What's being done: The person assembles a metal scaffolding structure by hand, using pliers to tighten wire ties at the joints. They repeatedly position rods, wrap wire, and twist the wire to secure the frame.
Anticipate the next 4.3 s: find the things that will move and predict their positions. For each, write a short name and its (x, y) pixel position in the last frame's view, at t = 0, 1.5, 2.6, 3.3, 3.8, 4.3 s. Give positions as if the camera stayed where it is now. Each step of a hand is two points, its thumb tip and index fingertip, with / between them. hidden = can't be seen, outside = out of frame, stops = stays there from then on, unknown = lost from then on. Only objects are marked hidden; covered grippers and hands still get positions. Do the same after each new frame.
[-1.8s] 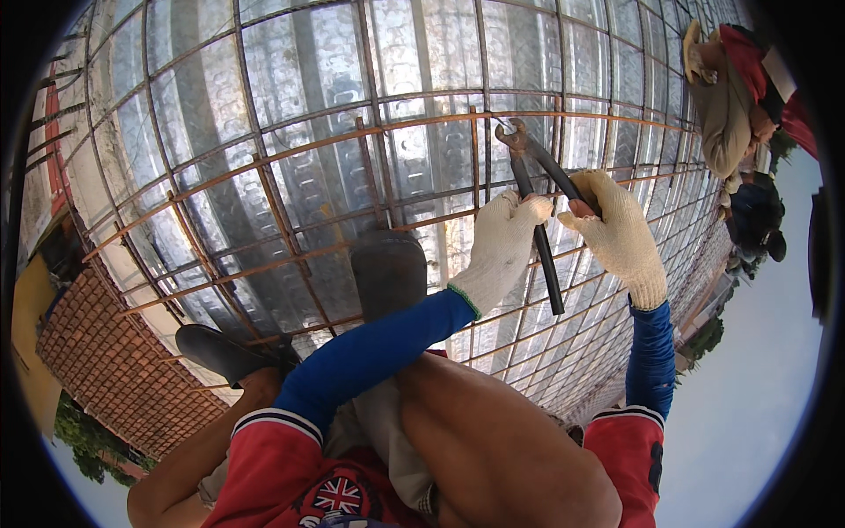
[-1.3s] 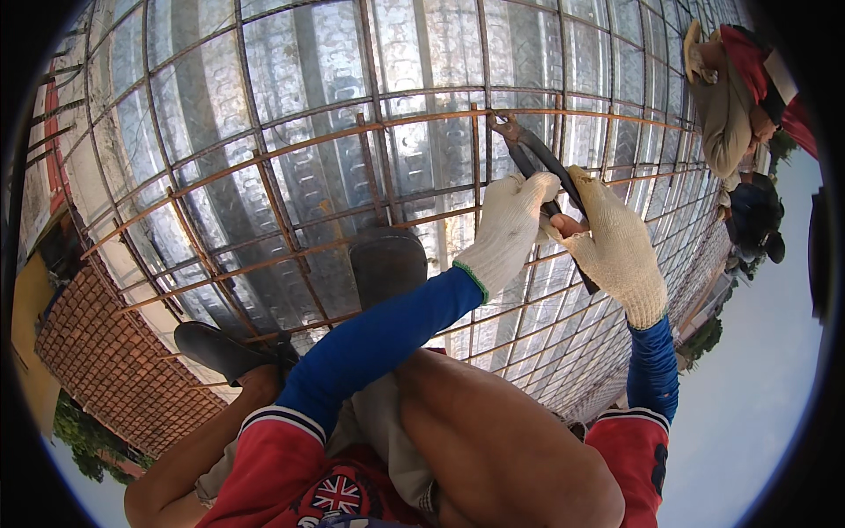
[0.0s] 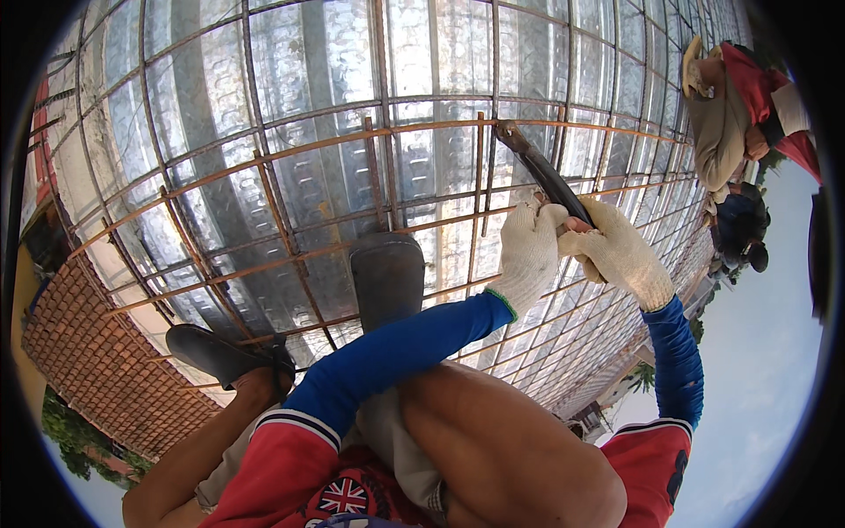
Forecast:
black-handled metal pincer pliers: (549, 178) (546, 181) (538, 185) (531, 178) (533, 185) (521, 173)
left hand: (555, 204)/(562, 207) (566, 333)/(566, 327) (565, 168)/(560, 180) (557, 166)/(554, 176) (557, 161)/(553, 183) (548, 156)/(543, 172)
right hand: (562, 239)/(576, 240) (573, 246)/(587, 214) (559, 232)/(545, 230) (555, 245)/(564, 224) (545, 245)/(540, 259) (532, 232)/(549, 218)

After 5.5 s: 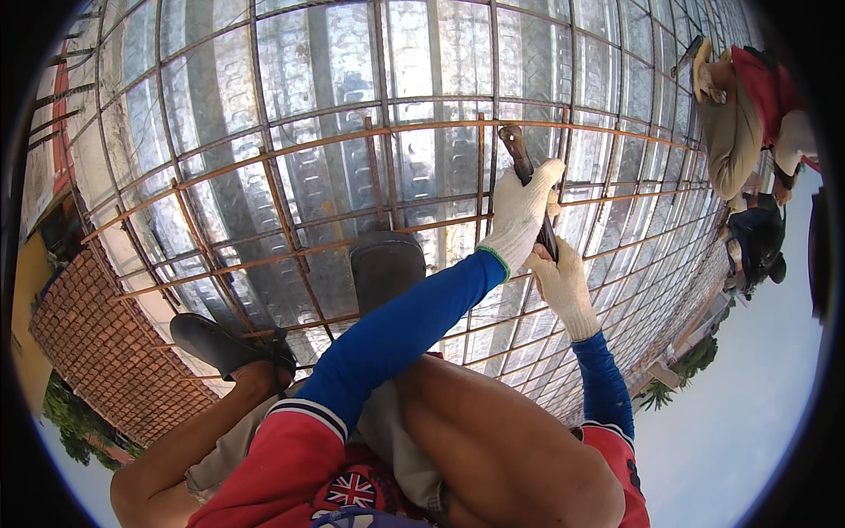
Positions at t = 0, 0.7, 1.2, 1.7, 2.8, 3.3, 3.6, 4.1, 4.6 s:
black-handled metal pincer pliers: (531, 185) (491, 190) (479, 209) (480, 204) (467, 199) stops
thin metal tie wire: hidden (554, 239) (617, 208) (570, 147) (641, 80) outside (310, 70) (224, 122) (278, 77)
left hand: (551, 158)/(545, 178) (530, 168)/(526, 169) (516, 172)/(500, 166) (519, 142)/(477, 109) unknown
right hand: (530, 254)/(530, 255) (574, 271)/(579, 241) (636, 231)/(642, 218) (611, 208)/(616, 193) (624, 224)/(610, 203) (583, 227)/(571, 207) (562, 187)/(549, 167) (471, 117)/(464, 104) (508, 92)/(502, 82)

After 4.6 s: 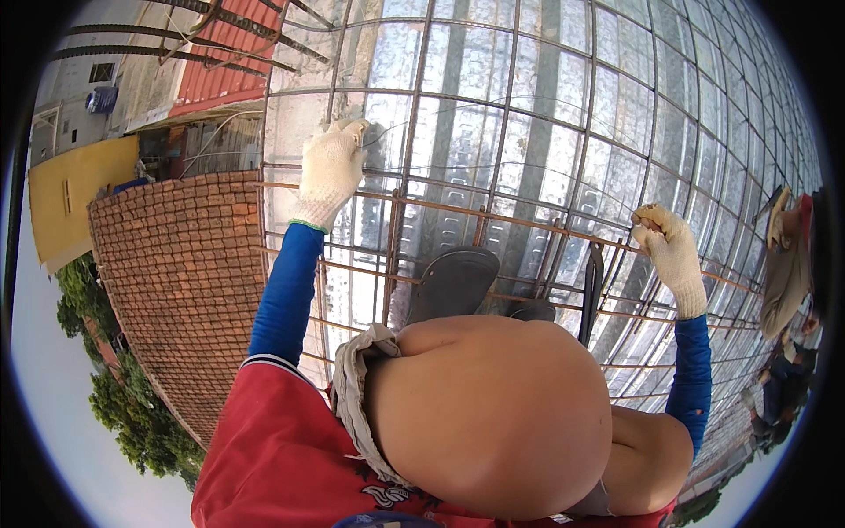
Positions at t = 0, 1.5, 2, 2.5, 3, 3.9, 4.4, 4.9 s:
thin metal tie wire: (515, 164) (512, 141) (404, 146) (454, 183) (618, 227) (656, 274) (611, 318) (583, 356)
left hand: (361, 151)/(363, 128) (376, 168)/(371, 158) (378, 168)/(371, 163) (416, 181)/(420, 154) (568, 200)/(579, 182) (640, 245)/(626, 238) (602, 289)/(595, 282) (581, 348)/(592, 342)
right hand: (642, 233)/(640, 224) (633, 187)/(641, 157) (450, 137)/(443, 123) (516, 190)/(517, 179) (649, 292)/(660, 273) (657, 328)/(668, 307) (620, 361)/(605, 358) (579, 371)/(565, 364)

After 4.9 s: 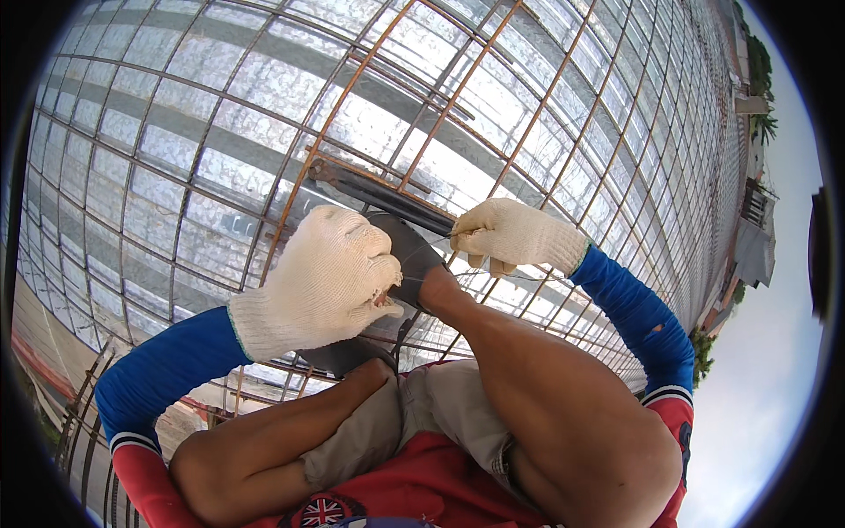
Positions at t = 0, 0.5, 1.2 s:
thin metal tie wire: (426, 253) (384, 267) (416, 72)
left hand: (383, 288)/(378, 274) (337, 262)/(344, 249) (249, 218)/(265, 221)
right hand: (460, 247)/(454, 250) (451, 126)/(443, 117) (450, 61)/(443, 53)

